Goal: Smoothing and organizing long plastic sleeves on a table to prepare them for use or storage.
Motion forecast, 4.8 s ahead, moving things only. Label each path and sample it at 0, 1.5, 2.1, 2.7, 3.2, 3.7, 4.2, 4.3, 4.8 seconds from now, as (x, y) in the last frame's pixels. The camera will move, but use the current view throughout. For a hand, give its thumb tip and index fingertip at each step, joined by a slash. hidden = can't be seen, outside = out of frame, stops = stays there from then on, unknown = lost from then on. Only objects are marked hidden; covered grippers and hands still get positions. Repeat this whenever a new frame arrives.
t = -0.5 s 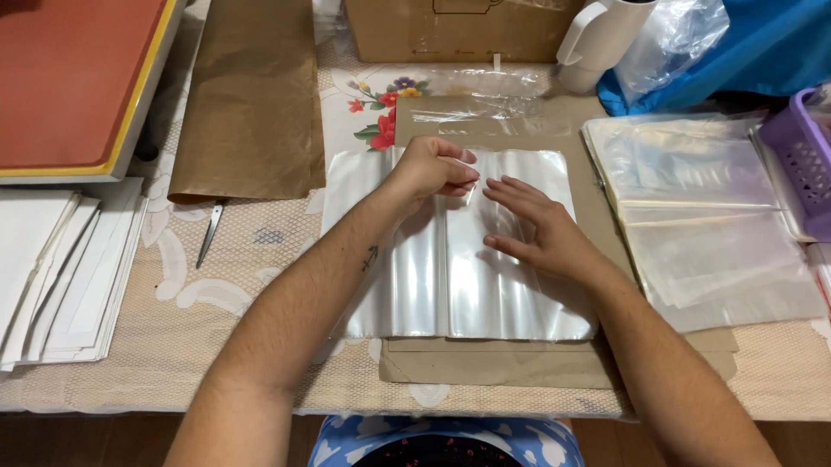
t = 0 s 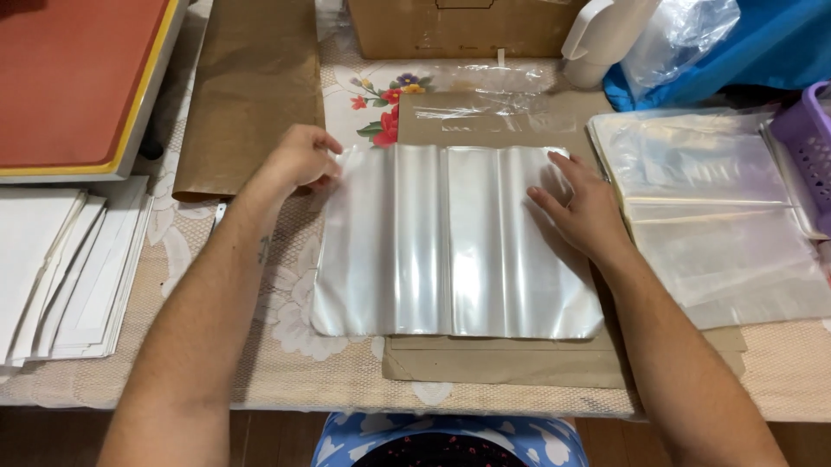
left hand: (339, 175)/(341, 153) (466, 186)/(456, 160) (388, 148)/(395, 129) (498, 145)/(496, 174) (475, 187)/(473, 172) (351, 153)/(348, 136) (491, 176)/(488, 176) (503, 152)/(495, 184) (487, 183)/(491, 179)
right hand: (532, 191)/(550, 156) (549, 174)/(520, 164) (524, 196)/(557, 153) (536, 189)/(525, 157) (561, 188)/(510, 180) (524, 198)/(552, 153) (525, 204)/(543, 156) (520, 207)/(531, 156) (511, 218)/(510, 175)

